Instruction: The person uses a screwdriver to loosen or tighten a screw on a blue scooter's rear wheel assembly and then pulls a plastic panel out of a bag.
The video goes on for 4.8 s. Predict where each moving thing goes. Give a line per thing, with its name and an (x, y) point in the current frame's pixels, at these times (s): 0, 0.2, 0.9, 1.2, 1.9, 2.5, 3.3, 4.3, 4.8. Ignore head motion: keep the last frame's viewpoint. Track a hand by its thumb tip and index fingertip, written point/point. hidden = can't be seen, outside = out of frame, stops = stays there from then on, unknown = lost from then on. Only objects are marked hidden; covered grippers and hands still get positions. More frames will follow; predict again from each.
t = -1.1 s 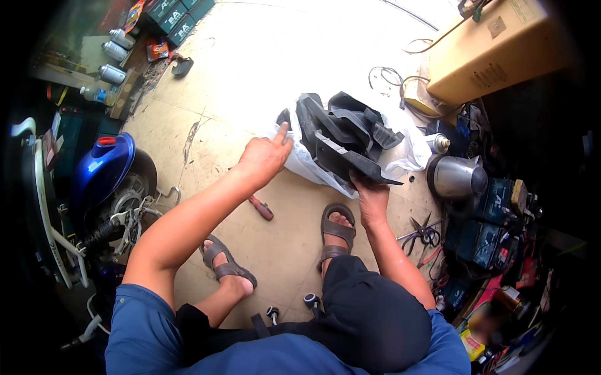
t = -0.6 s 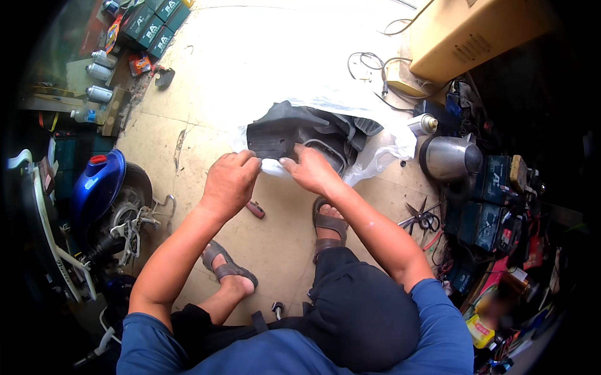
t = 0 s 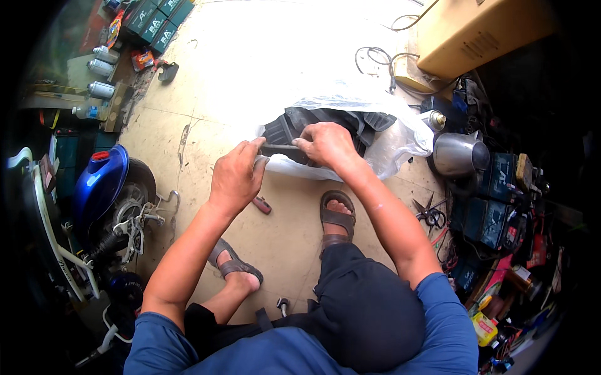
black plastic cover with rounded fin: hidden hidden (362, 133) (362, 133) (370, 135) (357, 134) (358, 143) (310, 144) (310, 144)
large ribbed black plastic panel: (355, 124) (354, 119) (338, 98) (341, 97) (335, 107) (335, 107) (335, 107) (334, 103) (344, 105)
long angular black plastic panel: (291, 152) (339, 156) stops
left hand: (264, 160)/(264, 142) (266, 157)/(264, 138) (269, 136)/(268, 114) (275, 131)/(270, 109) (268, 124)/(266, 104) (265, 127)/(267, 95) (267, 130)/(266, 96) (263, 130)/(252, 96) (258, 139)/(247, 106)
right hand: (300, 139)/(307, 130) (328, 121)/(337, 102) (360, 93)/(358, 85) (364, 90)/(361, 81) (368, 150)/(377, 138) (394, 135)/(387, 136) (389, 140)/(383, 142) (360, 122)/(360, 114) (355, 107)/(353, 97)

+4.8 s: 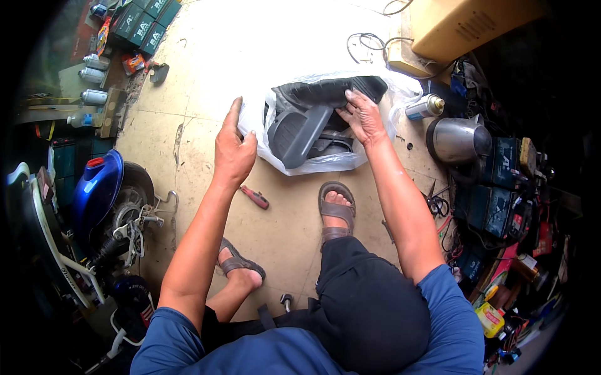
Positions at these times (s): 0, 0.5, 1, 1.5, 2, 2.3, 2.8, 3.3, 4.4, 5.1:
white plastic bag: (324, 124) (327, 126) (322, 125) (316, 124) (316, 131) (317, 127) (318, 129) (314, 129) (315, 132) (326, 122)
flat black plastic panel: hidden hidden (313, 114) (314, 122) (343, 107) (339, 107) (341, 112) (316, 123) (327, 135) hidden
left hand: (249, 133)/(236, 100) (252, 138)/(246, 102) (240, 154)/(234, 114) (238, 154)/(230, 114) (233, 168)/(234, 129) (235, 162)/(235, 121) (236, 163)/(236, 123) (234, 161)/(234, 117) (241, 179)/(233, 140) (194, 297)/(197, 279)
right hand: (350, 95)/(347, 85) (323, 124)/(329, 130) (310, 130)/(311, 125) (321, 143)/(327, 129) (363, 124)/(368, 117) (362, 123)/(365, 116) (368, 129)/(370, 114) (326, 135)/(324, 115) (315, 178)/(313, 172) (378, 169)/(383, 158)

